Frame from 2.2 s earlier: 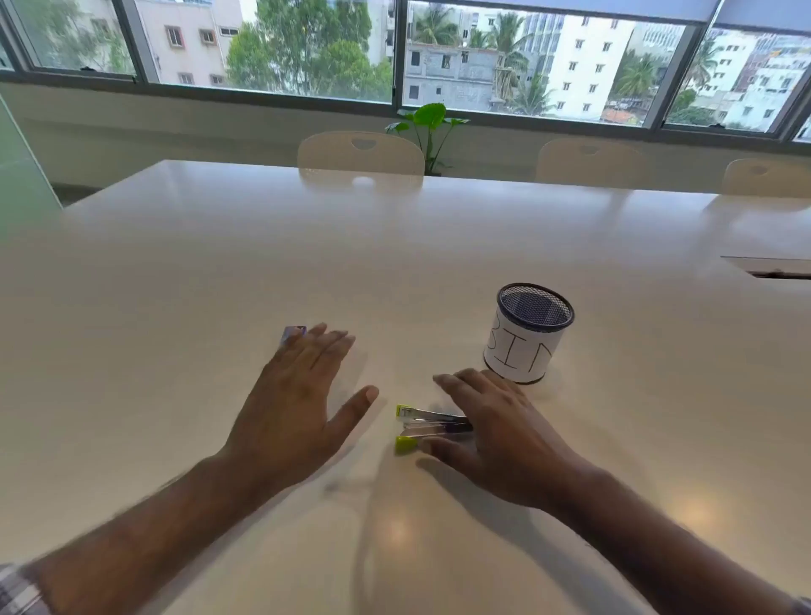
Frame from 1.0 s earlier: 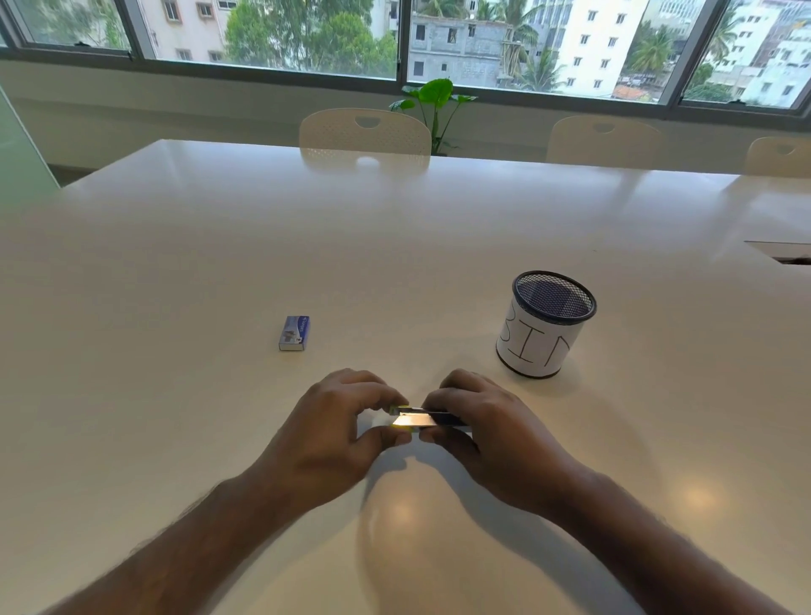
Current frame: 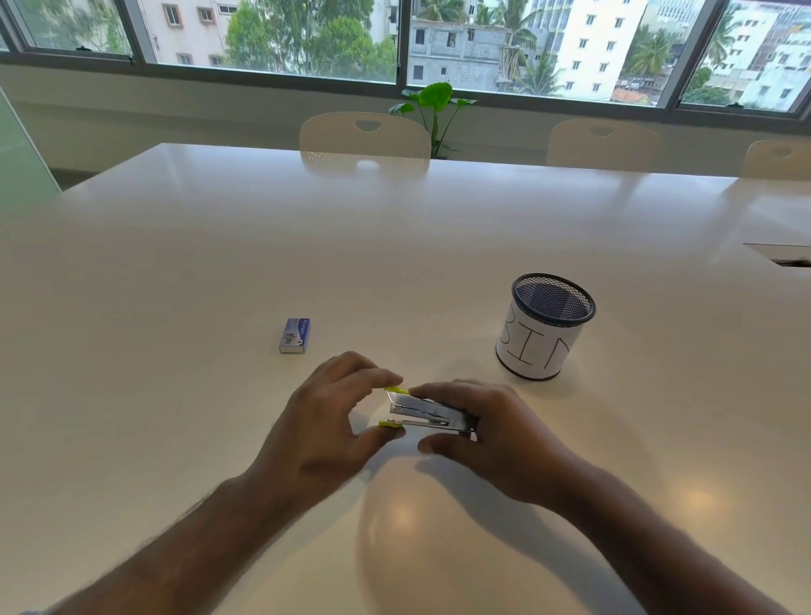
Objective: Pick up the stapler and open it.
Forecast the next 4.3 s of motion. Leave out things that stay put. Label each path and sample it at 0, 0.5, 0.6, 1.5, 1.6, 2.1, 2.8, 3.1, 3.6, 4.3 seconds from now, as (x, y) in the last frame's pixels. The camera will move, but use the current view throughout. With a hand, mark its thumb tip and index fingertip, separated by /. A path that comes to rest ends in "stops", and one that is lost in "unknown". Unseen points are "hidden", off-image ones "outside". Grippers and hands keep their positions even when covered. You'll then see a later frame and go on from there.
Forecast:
metal stapler with yellow-green tips: (426, 413) (421, 417) (420, 414) (423, 414) (421, 425) (415, 417) (416, 417) (417, 417) (421, 416) (407, 411)
left hand: (402, 426)/(402, 378) (406, 431)/(403, 394) (405, 429)/(403, 391) (403, 422)/(404, 387) (402, 420)/(409, 387) (416, 451)/(407, 394) (410, 446)/(406, 395) (409, 444)/(405, 399) (415, 432)/(406, 397) (369, 395)/(392, 396)
right hand: (420, 443)/(408, 395) (425, 428)/(411, 400) (426, 426)/(412, 397) (418, 429)/(411, 397) (423, 411)/(414, 415) (425, 429)/(413, 401) (428, 427)/(413, 401) (429, 427)/(417, 406) (428, 426)/(417, 407) (407, 400)/(390, 378)

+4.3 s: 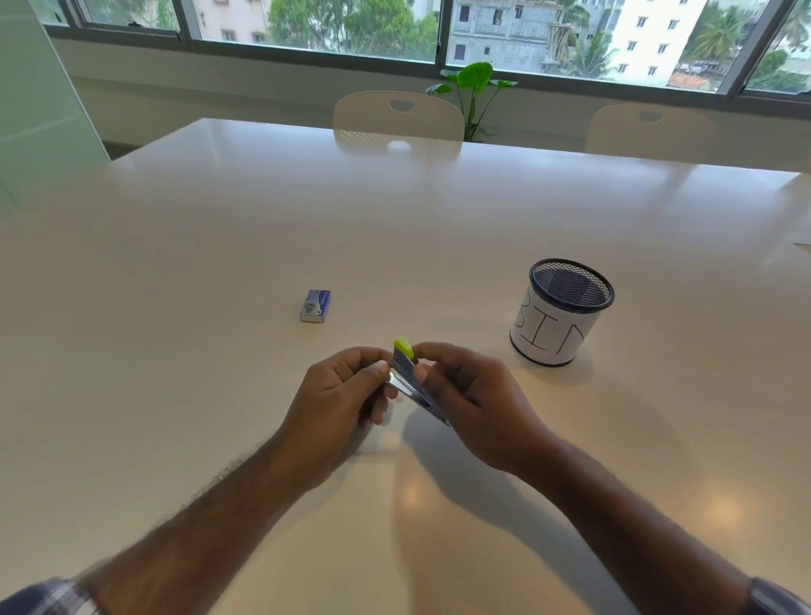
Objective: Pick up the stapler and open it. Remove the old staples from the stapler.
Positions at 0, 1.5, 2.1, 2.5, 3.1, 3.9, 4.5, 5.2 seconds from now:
metal stapler with yellow-green tips: (414, 382) (437, 362) (425, 364) (392, 372) (377, 377) (411, 367) (408, 368) (398, 358)
left hand: (379, 364)/(401, 367) (347, 365)/(382, 345) (382, 377)/(388, 352) (391, 388)/(398, 363) (395, 394)/(399, 367) (372, 366)/(380, 354) (372, 376)/(373, 367) (365, 347)/(365, 330)
right hand: (414, 370)/(400, 349) (510, 295)/(511, 304) (504, 354)/(491, 364) (399, 357)/(411, 368) (385, 377)/(389, 389) (434, 382)/(422, 360) (429, 376)/(416, 369) (417, 373)/(414, 363)

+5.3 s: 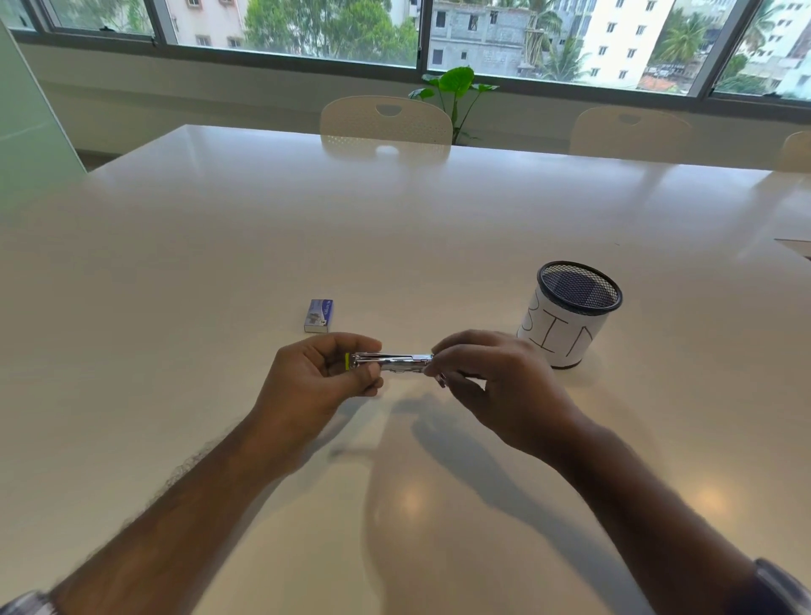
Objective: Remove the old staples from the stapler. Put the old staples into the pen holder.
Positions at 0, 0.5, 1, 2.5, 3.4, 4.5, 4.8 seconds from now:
metal stapler with yellow-green tips: (408, 363) (426, 381) (428, 345) (448, 393) stops
short clump of old staples: hidden (460, 426) (460, 426) (460, 426) hidden (536, 358) hidden
left hand: (378, 369)/(378, 347) (414, 404)/(413, 367) (390, 354)/(403, 345) (387, 378)/(385, 387) (360, 372)/(352, 330) (358, 371)/(348, 332) (358, 371)/(344, 331)
right hand: (440, 373)/(429, 373) (459, 361)/(455, 375) (476, 346)/(465, 357) (481, 399)/(472, 380) (453, 421)/(461, 415) (544, 356)/(532, 344) (592, 280)/(578, 270)

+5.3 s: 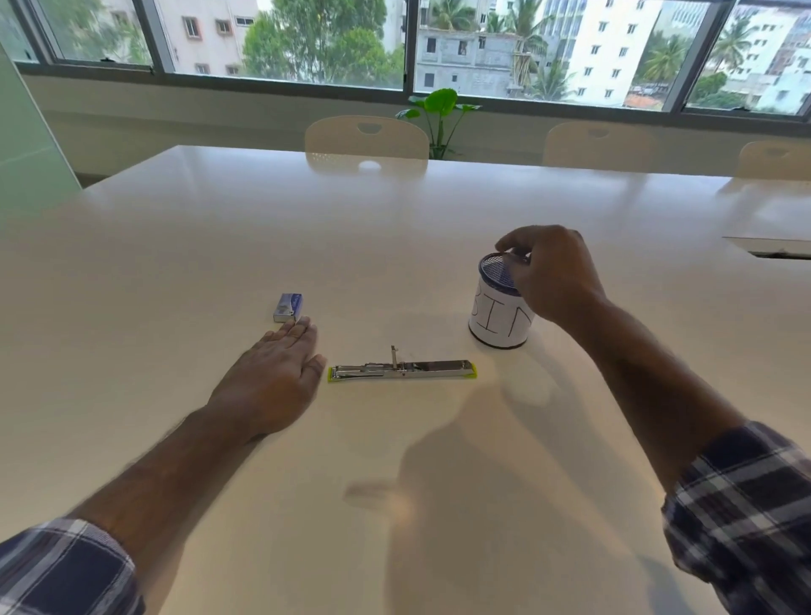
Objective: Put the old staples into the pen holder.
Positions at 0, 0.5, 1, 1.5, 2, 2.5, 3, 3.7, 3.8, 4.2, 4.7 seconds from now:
right hand: (510, 255)/(495, 247) (422, 328)/(410, 326) (423, 341)/(412, 354) (429, 344)/(425, 357) (420, 348)/(410, 347) (430, 342)/(421, 354) (492, 359)/(480, 366) (478, 391)/(487, 394) (477, 388)/(482, 394) (501, 380)/(484, 387) (484, 388)/(477, 393)

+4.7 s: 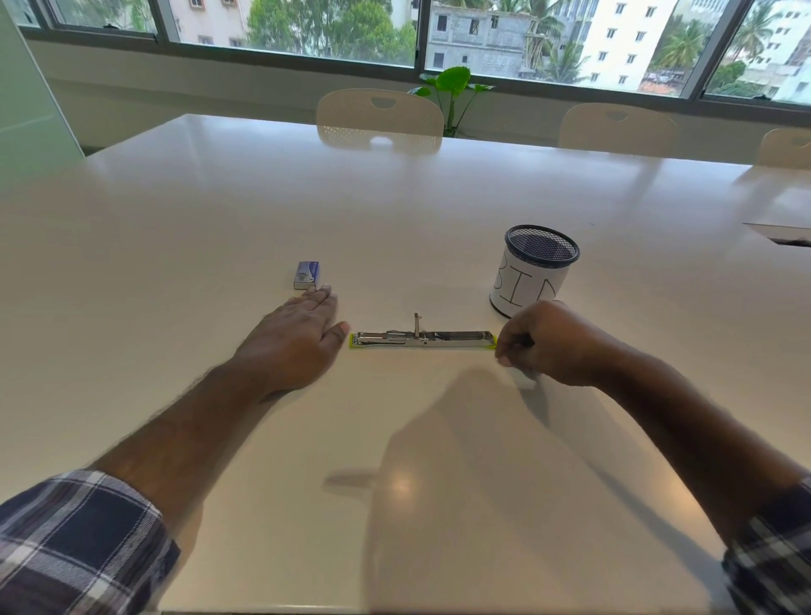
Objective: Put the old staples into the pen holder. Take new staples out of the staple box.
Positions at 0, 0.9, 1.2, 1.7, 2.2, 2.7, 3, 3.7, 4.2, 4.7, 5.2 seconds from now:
small blue staple box: (307, 274) (307, 274) (307, 274) (307, 274) (307, 274) (314, 274) (375, 247) (431, 275) (448, 276) (430, 273) (430, 278)
left hand: (342, 321)/(333, 289) (343, 322)/(333, 290) (343, 322)/(333, 290) (345, 323)/(334, 289) (328, 291)/(322, 273) (317, 281)/(303, 283) (383, 263)/(373, 246) (441, 299)/(429, 262) (433, 308)/(439, 263) (430, 307)/(436, 258) (427, 323)/(435, 263)
right hand: (505, 359)/(499, 363) (522, 295)/(529, 308) (558, 222)/(554, 228) (558, 222)/(545, 224) (504, 256)/(495, 255) (461, 261)/(454, 256) (468, 262)/(467, 245) (453, 271)/(451, 269) (463, 268)/(464, 251) (439, 286)/(433, 273) (429, 306)/(419, 304)

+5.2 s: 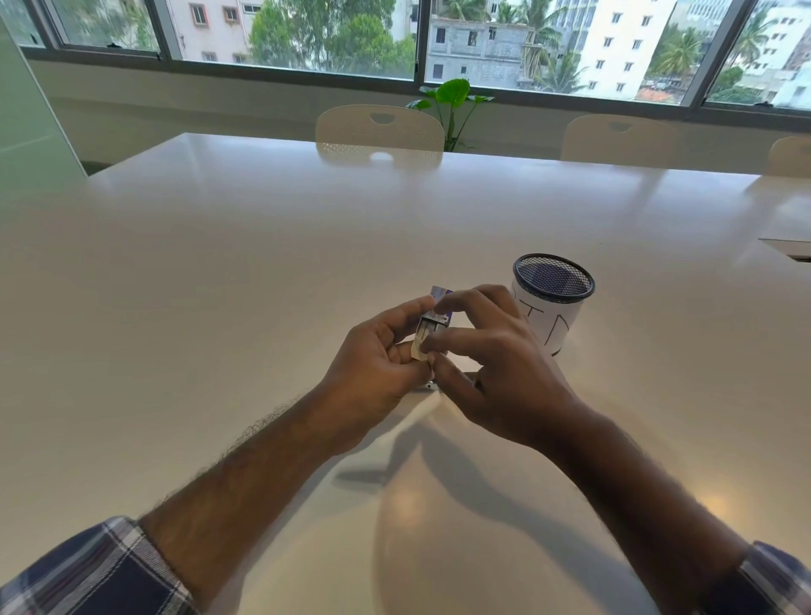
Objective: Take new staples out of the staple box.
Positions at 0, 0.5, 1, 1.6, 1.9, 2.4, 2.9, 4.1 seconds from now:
left hand: (432, 369)/(439, 303) (430, 373)/(436, 304) (432, 372)/(435, 303) (428, 374)/(434, 304) (434, 372)/(435, 302) (432, 367)/(437, 300) (431, 368)/(441, 301) (436, 348)/(448, 310)
right hand: (433, 353)/(423, 349) (435, 350)/(430, 332) (434, 354)/(426, 338) (433, 357)/(424, 347) (434, 346)/(425, 335) (433, 357)/(422, 343) (434, 351)/(429, 328) (483, 299)/(466, 304)

